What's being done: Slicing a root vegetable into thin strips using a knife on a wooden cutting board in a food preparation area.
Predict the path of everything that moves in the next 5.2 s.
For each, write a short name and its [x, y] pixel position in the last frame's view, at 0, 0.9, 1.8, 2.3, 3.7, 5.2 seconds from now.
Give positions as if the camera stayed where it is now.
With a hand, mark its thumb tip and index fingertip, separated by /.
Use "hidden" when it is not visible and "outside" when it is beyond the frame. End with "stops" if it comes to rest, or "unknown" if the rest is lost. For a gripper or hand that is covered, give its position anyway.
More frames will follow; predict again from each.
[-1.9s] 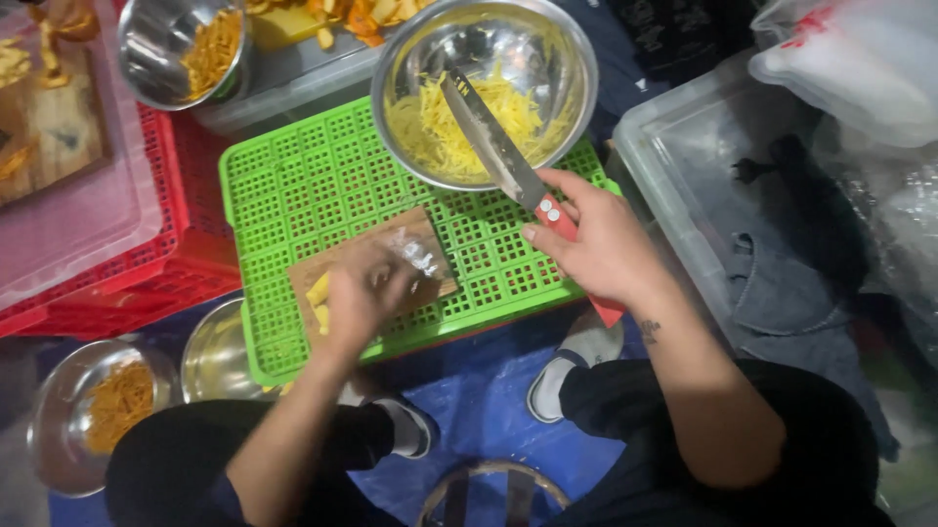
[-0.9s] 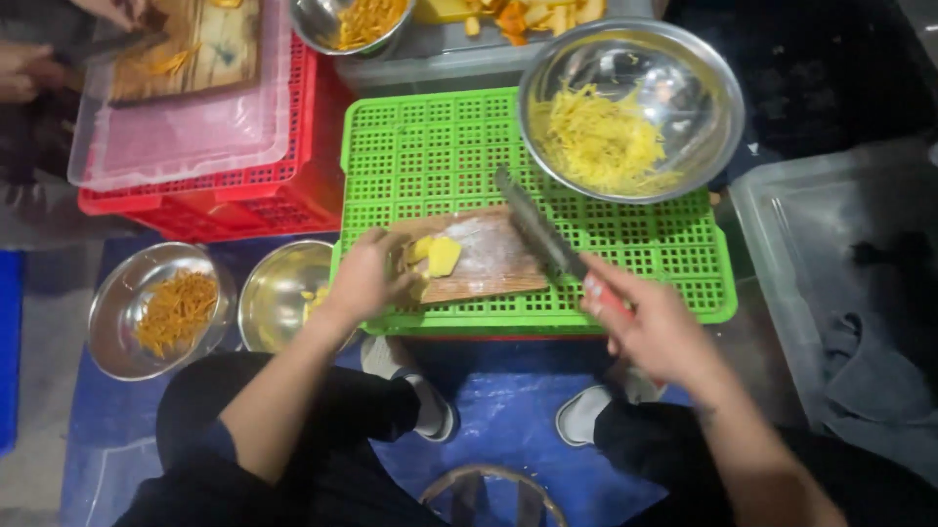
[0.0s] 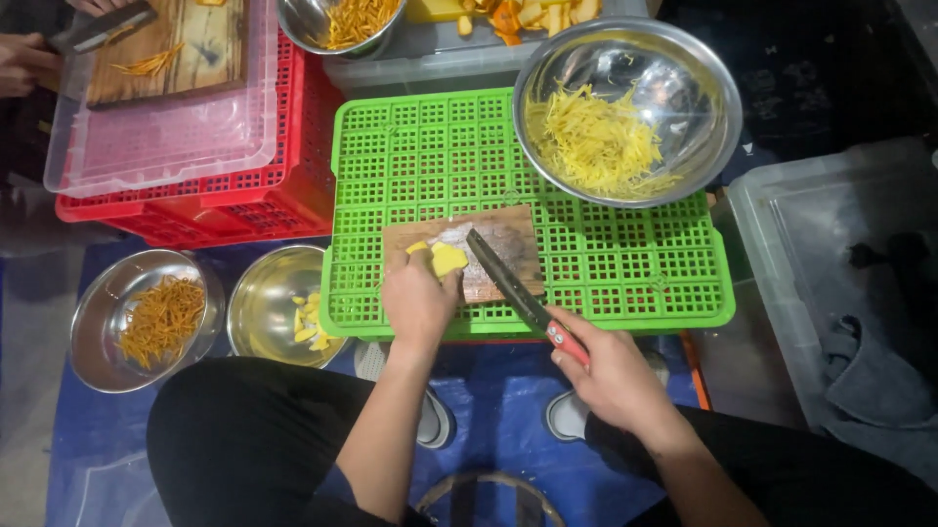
red-handled kitchen knife: [528, 305] [536, 339] [526, 328] [548, 307] [539, 327] [540, 332]
stack of peeled ginger slices: [448, 259] [462, 282] [460, 281] [489, 258] [484, 272] [480, 276]
left hand: [459, 271]/[426, 257] [447, 294]/[454, 260] [450, 299]/[447, 266] [486, 275]/[477, 255] [482, 286]/[478, 276] [480, 290]/[471, 288]
right hand: [557, 355]/[548, 306] [569, 399]/[557, 349] [557, 367]/[543, 323] [570, 368]/[563, 318] [565, 376]/[559, 327] [571, 388]/[559, 336]

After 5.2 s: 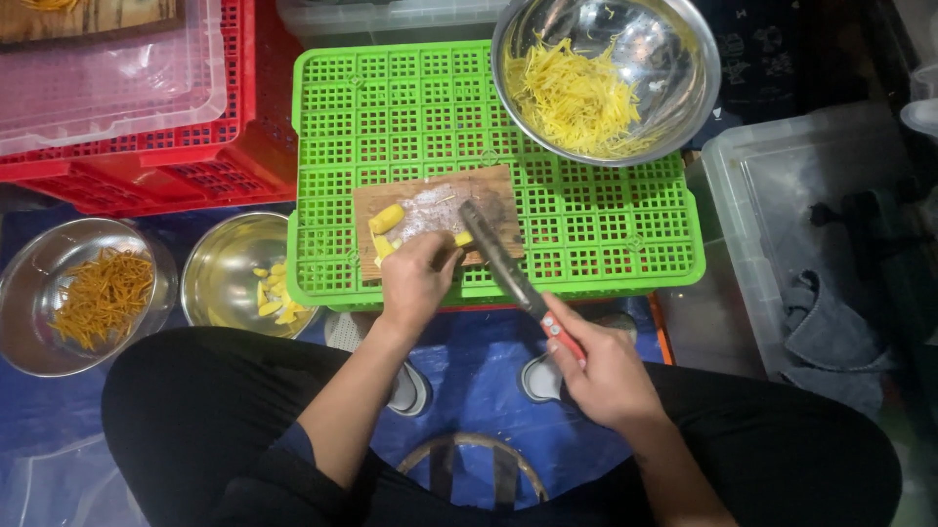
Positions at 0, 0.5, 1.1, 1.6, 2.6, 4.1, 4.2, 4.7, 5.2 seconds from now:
red-handled kitchen knife: [525, 293] [526, 294] [544, 269] [534, 278] [529, 297] [475, 193] stops
stack of peeled ginger slices: [460, 239] [461, 236] [481, 221] [472, 230] [472, 227] [440, 209] [438, 208] [422, 201] [436, 204]
left hand: [460, 254]/[452, 251] [456, 247]/[456, 253] [477, 239]/[466, 239] [471, 255]/[463, 223] [475, 253]/[475, 204] [442, 236]/[415, 178] [443, 234]/[416, 176] [396, 207]/[399, 168] [439, 224]/[421, 179]
right hand: [556, 347]/[544, 296] [559, 354]/[546, 301] [569, 334]/[565, 280] [558, 339]/[551, 288] [543, 360]/[543, 304] [446, 227]/[446, 218] [450, 224]/[446, 222] [451, 218]/[448, 207] [453, 214]/[439, 212]

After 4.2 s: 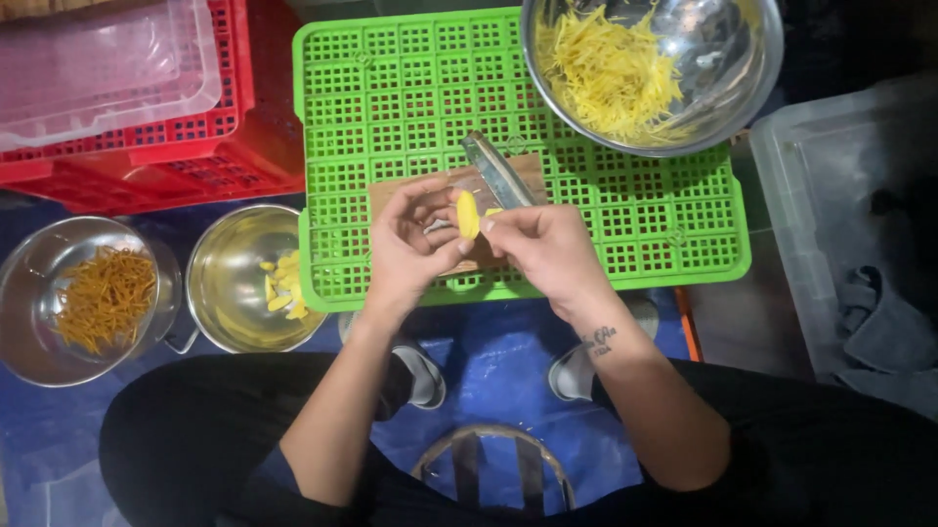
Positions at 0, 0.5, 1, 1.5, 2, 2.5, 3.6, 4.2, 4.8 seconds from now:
red-handled kitchen knife: [517, 196] [517, 196] [517, 196] [517, 196] [517, 196] [544, 238] [534, 286] [555, 296] [533, 292]
stack of peeled ginger slices: [469, 215] [452, 209] [468, 212] [483, 225] [493, 224] stops
left hand: [477, 245]/[443, 179] [426, 219]/[423, 169] [472, 235]/[448, 182] [502, 260]/[473, 213] [506, 257]/[483, 220] [501, 252]/[491, 224] [496, 253]/[492, 225] stops
right hand: [484, 234]/[478, 231] [486, 228]/[481, 214] [490, 225]/[474, 224] [499, 237]/[486, 238] [569, 252]/[571, 224] [565, 321]/[577, 272] [562, 374]/[561, 311] [559, 377]/[574, 308] [567, 377]/[551, 325]

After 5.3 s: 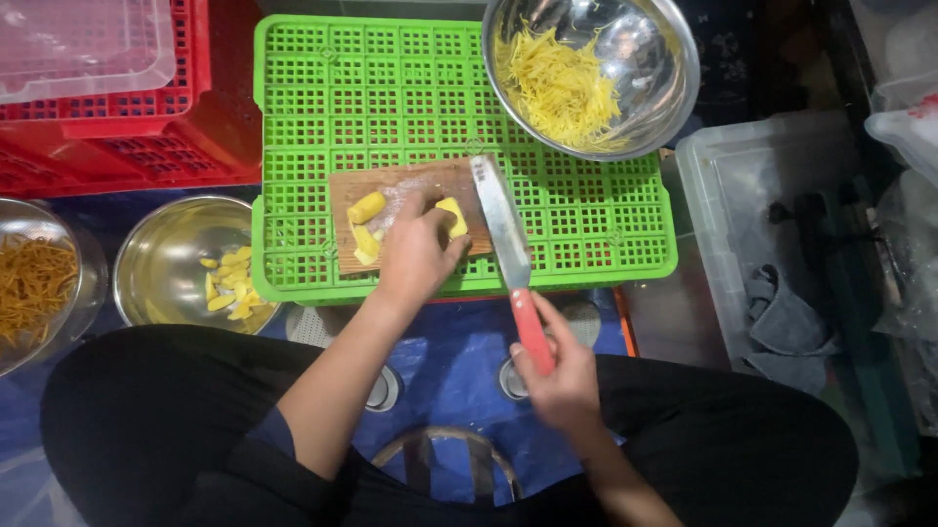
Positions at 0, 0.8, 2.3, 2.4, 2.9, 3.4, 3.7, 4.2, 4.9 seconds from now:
red-handled kitchen knife: [514, 272] [500, 253] [492, 248] [491, 252] [486, 256] [487, 251] [489, 252] [513, 242] [736, 270]
stack of peeled ginger slices: [451, 218] [456, 210] [456, 212] [456, 212] [456, 212] [457, 210] [457, 211] [558, 217] [706, 225]
left hand: [465, 240]/[450, 231] [460, 231]/[455, 235] [462, 236]/[454, 237] [465, 237]/[456, 237] [465, 239]/[454, 238] [462, 237]/[455, 236] [460, 237]/[455, 237] [464, 244]/[475, 225] [701, 256]/[707, 245]
right hand: [515, 348]/[529, 292] [516, 324]/[523, 268] [513, 312]/[504, 266] [514, 314]/[506, 265] [510, 320]/[500, 275] [508, 313]/[498, 265] [509, 313]/[498, 264] [531, 326]/[519, 272] [748, 360]/[748, 304]

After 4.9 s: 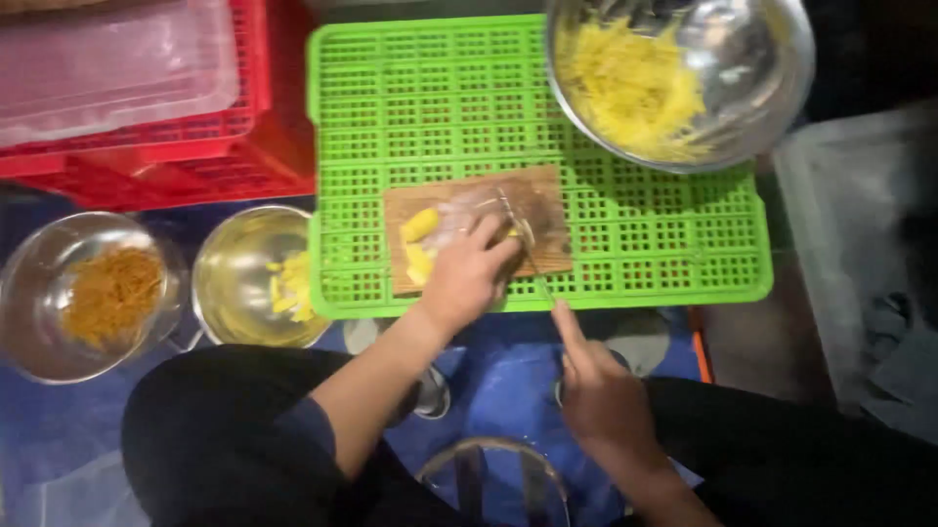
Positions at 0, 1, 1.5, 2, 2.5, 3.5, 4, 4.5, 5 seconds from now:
red-handled kitchen knife: [539, 278] [300, 307] [297, 313] [300, 312] [294, 318] [293, 318] [303, 311] [296, 318] [304, 315]
stack of peeled ginger slices: [511, 230] [246, 265] stops
left hand: [514, 261]/[516, 250] [260, 301]/[256, 291] [257, 303]/[253, 293] [265, 298]/[256, 298] [263, 296]/[252, 292] [262, 292]/[258, 296] [264, 292]/[257, 291] stops
right hand: [567, 360]/[558, 305] [357, 377]/[328, 327] [355, 384]/[326, 336] [345, 373]/[318, 328] [353, 385]/[323, 336] [345, 382]/[312, 333] [354, 375]/[322, 327] [360, 382]/[322, 341] [362, 378]/[329, 331]

